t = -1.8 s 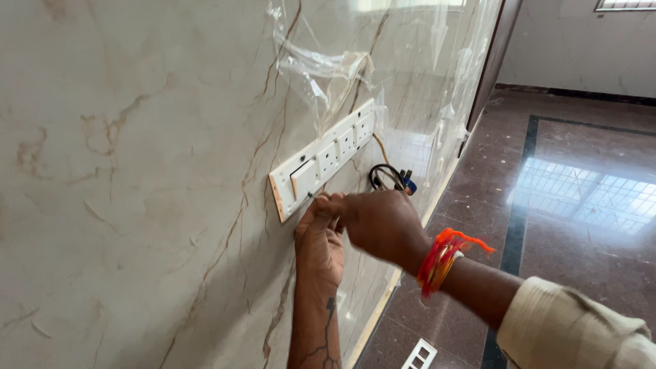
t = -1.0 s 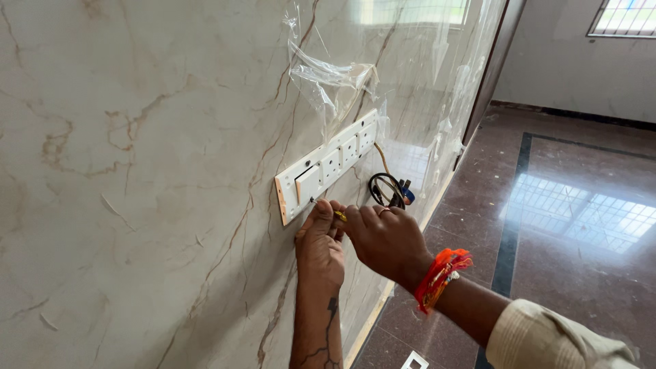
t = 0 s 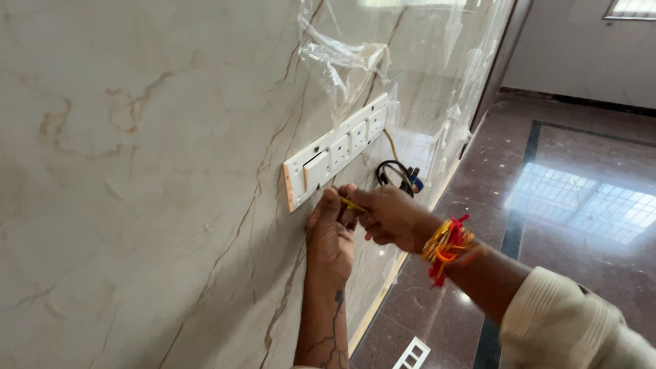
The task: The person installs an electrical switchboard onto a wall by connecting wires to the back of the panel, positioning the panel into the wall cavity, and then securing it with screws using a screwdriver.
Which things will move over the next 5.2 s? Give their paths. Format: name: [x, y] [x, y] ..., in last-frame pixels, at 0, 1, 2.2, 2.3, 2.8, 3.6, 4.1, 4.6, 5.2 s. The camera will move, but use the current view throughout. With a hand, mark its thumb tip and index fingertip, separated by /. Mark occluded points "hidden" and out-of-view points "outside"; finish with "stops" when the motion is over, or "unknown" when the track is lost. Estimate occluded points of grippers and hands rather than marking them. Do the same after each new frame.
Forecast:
yellow screwdriver: [353, 205] [371, 203] [342, 163] [338, 161] [335, 159] [330, 155] [335, 157] [339, 160] [337, 153]
left hand: [326, 205]/[340, 201] [342, 187]/[351, 181] [322, 158]/[334, 153] [320, 158]/[332, 151] [317, 153]/[328, 149] [316, 148]/[323, 148] [316, 150]/[324, 149] [303, 179]/[311, 183] [292, 184]/[314, 212]
right hand: [352, 193]/[340, 206] [355, 205]/[363, 200] [346, 159]/[370, 188] [343, 156]/[359, 188] [339, 164]/[348, 183] [346, 166]/[346, 153] [337, 155]/[349, 183] [340, 165]/[350, 171] [336, 160]/[353, 163]

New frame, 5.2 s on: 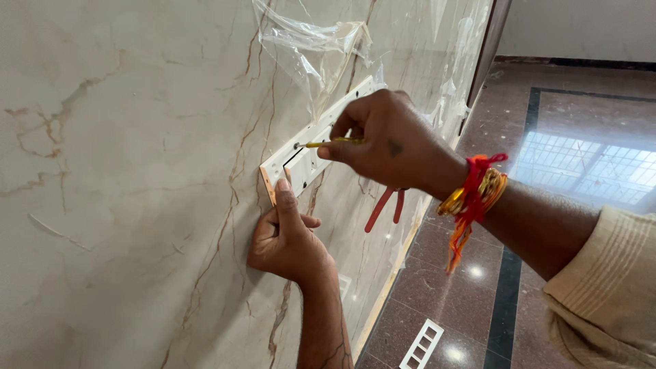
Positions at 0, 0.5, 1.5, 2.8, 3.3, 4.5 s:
yellow screwdriver: [326, 145] [312, 146] [391, 210] [400, 147] [400, 142] [415, 105]
left hand: [280, 184]/[308, 211] [278, 197]/[305, 212] [333, 201]/[334, 193] [320, 187]/[324, 195] stops
right hand: [325, 153]/[344, 153] [323, 144]/[354, 173] [391, 217]/[388, 208] [401, 145]/[393, 147] [399, 139]/[394, 145] [410, 110]/[415, 107]

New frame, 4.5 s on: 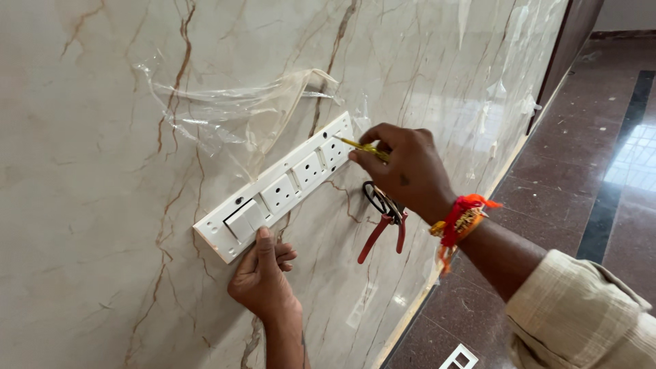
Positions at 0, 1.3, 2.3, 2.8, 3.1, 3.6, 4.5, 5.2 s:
yellow screwdriver: [363, 148] [399, 270] outside outside [521, 324] [478, 300] [446, 263] [411, 223]
white switchboard cover plate: [457, 362] [457, 362] [441, 342] [454, 347] [448, 354] [390, 350] [346, 356] [326, 270]
left hand: [264, 229]/[276, 234] [326, 283]/[332, 294] outside outside outside outside outside [269, 338]/[224, 321]
right hand: [353, 155]/[366, 148] [397, 274]/[399, 277] outside outside [522, 326]/[509, 326] [468, 310]/[455, 302] [423, 274]/[420, 262] [395, 205]/[385, 219]

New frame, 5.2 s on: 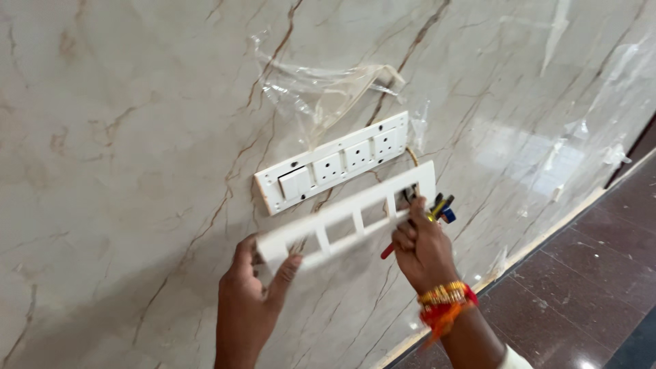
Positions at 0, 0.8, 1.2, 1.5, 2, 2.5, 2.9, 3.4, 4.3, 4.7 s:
yellow screwdriver: [429, 215] [426, 153] [428, 150] [440, 132] [341, 121] [346, 140] [343, 178] [369, 145] [408, 128] [435, 118]
white switchboard cover plate: [348, 219] [337, 162] [339, 159] [340, 158] [331, 154] [331, 147] [327, 152] [332, 154] [334, 157] [337, 156]
left hand: [296, 254]/[269, 236] [275, 187]/[251, 183] [286, 184]/[263, 185] [286, 183]/[265, 193] [285, 182]/[267, 202] [290, 193]/[271, 211] [283, 193]/[271, 213] [287, 197]/[266, 214] [292, 199]/[271, 217] [292, 197]/[272, 214]
right hand: [421, 197]/[409, 206] [410, 137]/[421, 138] [413, 141]/[418, 149] [412, 135]/[428, 145] [318, 148]/[347, 151] [311, 162]/[355, 169] [315, 193]/[352, 195] [341, 160]/[374, 167] [369, 146]/[397, 162] [397, 133]/[418, 151]

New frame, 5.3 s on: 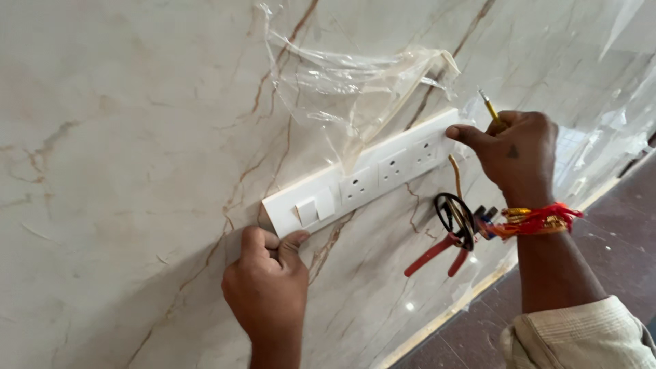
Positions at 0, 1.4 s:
yellow screwdriver: [491, 110] [375, 200]
right hand: [453, 131]/[493, 156] [344, 216]/[388, 226]

